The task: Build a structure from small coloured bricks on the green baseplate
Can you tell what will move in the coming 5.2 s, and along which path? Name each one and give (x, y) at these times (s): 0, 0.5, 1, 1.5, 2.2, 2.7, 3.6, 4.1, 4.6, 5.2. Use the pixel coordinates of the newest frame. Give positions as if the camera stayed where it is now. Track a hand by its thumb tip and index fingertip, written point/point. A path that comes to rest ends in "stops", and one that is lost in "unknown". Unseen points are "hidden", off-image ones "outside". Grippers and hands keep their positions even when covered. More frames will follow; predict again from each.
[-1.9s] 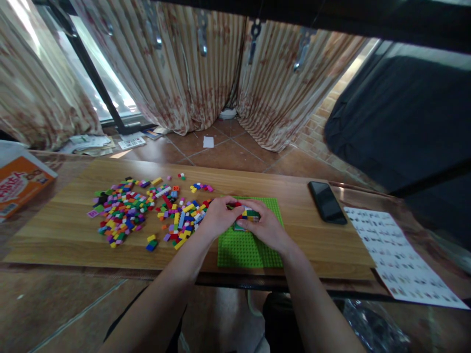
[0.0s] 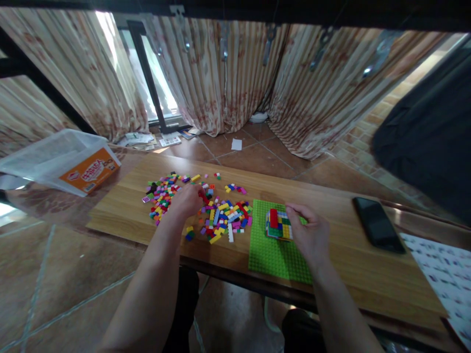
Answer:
white long brick: hidden (205, 186) (205, 187) (206, 187) (285, 206) (284, 217) (281, 220) (281, 220) (280, 218) (282, 215)
left hand: (197, 200)/(205, 199) (199, 201)/(204, 202) (202, 194)/(203, 197) (203, 191)/(201, 194) (282, 218)/(282, 220) (269, 204)/(270, 209) (282, 210)/(281, 216) (280, 212)/(280, 216) (279, 212)/(279, 216) (253, 192)/(256, 198)
right hand: (289, 208)/(284, 208) (297, 206)/(291, 205) (295, 207)/(289, 205) (292, 207)/(286, 207) (278, 220)/(284, 201) (282, 225)/(283, 210) (278, 226)/(276, 211) (278, 227)/(275, 212) stops

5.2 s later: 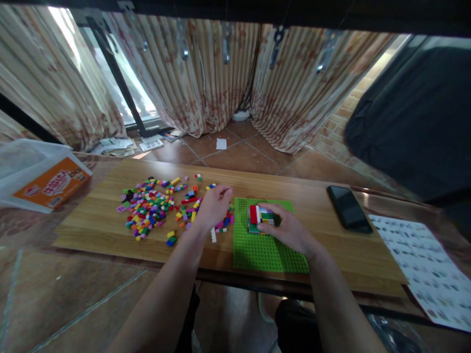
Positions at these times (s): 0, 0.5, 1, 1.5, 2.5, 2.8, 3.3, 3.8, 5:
white long brick: (213, 234) (213, 234) (213, 234) (213, 232) (266, 206) (263, 208) stops
left hand: (231, 192)/(235, 196) (205, 206)/(203, 210) (201, 199)/(197, 207) (202, 199)/(198, 209) (254, 206)/(262, 202) (255, 208)/(265, 206) (256, 208)/(265, 206) (255, 208)/(264, 205) (259, 212)/(263, 206)
right hand: (258, 226)/(257, 207) (260, 232)/(257, 203) (216, 242)/(214, 239) (215, 235)/(210, 231) (271, 212)/(266, 209) (268, 213)/(263, 212) (267, 218)/(259, 198) (266, 218)/(262, 200) (263, 219)/(260, 200)

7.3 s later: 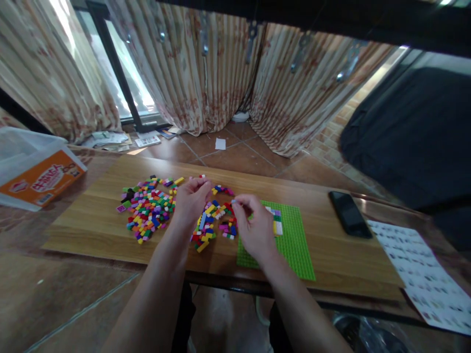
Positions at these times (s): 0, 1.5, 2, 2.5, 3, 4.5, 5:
left hand: (215, 183)/(215, 185) (271, 223)/(271, 209) (272, 223)/(272, 210) (273, 224)/(272, 210) (217, 178)/(217, 176) (163, 179)/(159, 176) (137, 182)/(132, 178)
right hand: (237, 204)/(233, 202) (277, 209)/(270, 207) (275, 209)/(269, 209) (276, 209)/(270, 209) (257, 211)/(251, 209) (204, 227)/(204, 211) (202, 226)/(203, 214)

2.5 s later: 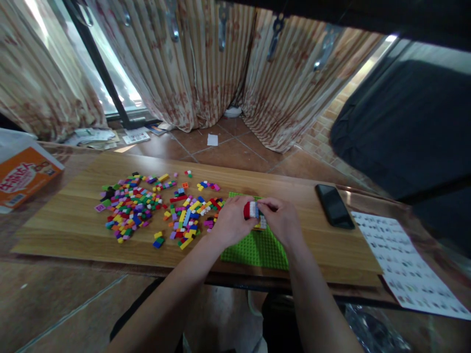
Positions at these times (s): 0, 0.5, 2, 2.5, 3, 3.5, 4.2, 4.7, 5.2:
light blue long brick: (187, 218) (187, 218) (187, 218) (187, 218) (188, 219) (186, 220) (182, 217) (269, 194) (269, 205)
left hand: (257, 219)/(257, 205) (198, 175)/(198, 172) (140, 176)/(135, 173) (113, 180)/(105, 176) (118, 181)/(113, 175) (126, 180)/(123, 175) (156, 178)/(155, 172) (241, 204)/(241, 199) (253, 205)/(256, 201)
right hand: (260, 205)/(255, 205) (239, 206)/(233, 205) (188, 224)/(188, 209) (186, 223)/(187, 211) (192, 223)/(189, 211) (188, 224)/(187, 215) (187, 220)/(184, 221) (270, 200)/(265, 192) (272, 207)/(268, 214)

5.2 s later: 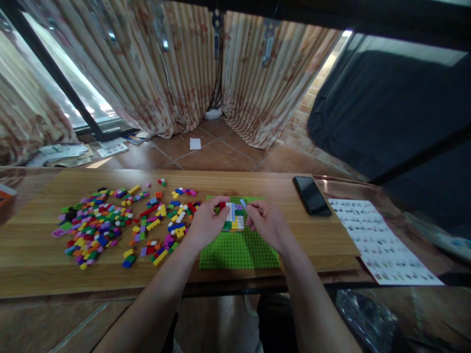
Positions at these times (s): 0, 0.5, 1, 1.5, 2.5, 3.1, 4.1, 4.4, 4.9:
light blue long brick: (244, 205) (236, 212) stops
left hand: (228, 208)/(232, 202) (229, 208)/(236, 204) (228, 209)/(238, 202) (231, 208)/(239, 205) (234, 217)/(239, 210) (210, 194)/(210, 188) (113, 191)/(118, 188) (136, 209)/(142, 212) (145, 218)/(152, 218)
right hand: (247, 207)/(244, 214) (239, 208)/(234, 208) (239, 210)/(237, 205) (239, 212)/(235, 208) (237, 213)/(237, 206) (246, 197)/(245, 191) (193, 218)/(189, 213) (196, 216)/(195, 213) (195, 216)/(193, 215)

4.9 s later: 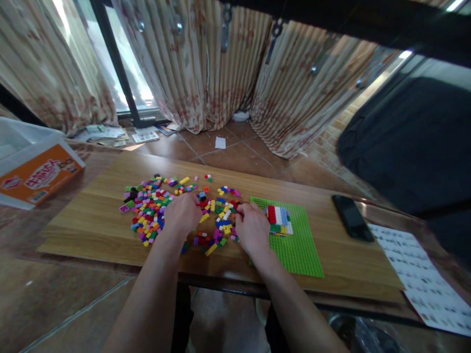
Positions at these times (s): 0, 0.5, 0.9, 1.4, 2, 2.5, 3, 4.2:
red long brick: (202, 204) (206, 196) (211, 197) (208, 201) (214, 206) (215, 200) hidden hidden
left hand: (196, 207)/(199, 208) (206, 200)/(209, 206) (210, 200)/(215, 203) (216, 200)/(210, 213) (218, 206)/(216, 217) (225, 200)/(224, 210) (227, 207)/(220, 219) (224, 208)/(223, 216)
right hand: (240, 214)/(237, 213) (239, 213)/(236, 216) (238, 212)/(235, 209) (239, 210)/(239, 202) (236, 211)/(236, 206) (232, 212)/(232, 205) (227, 217)/(221, 208) (230, 212)/(226, 209)

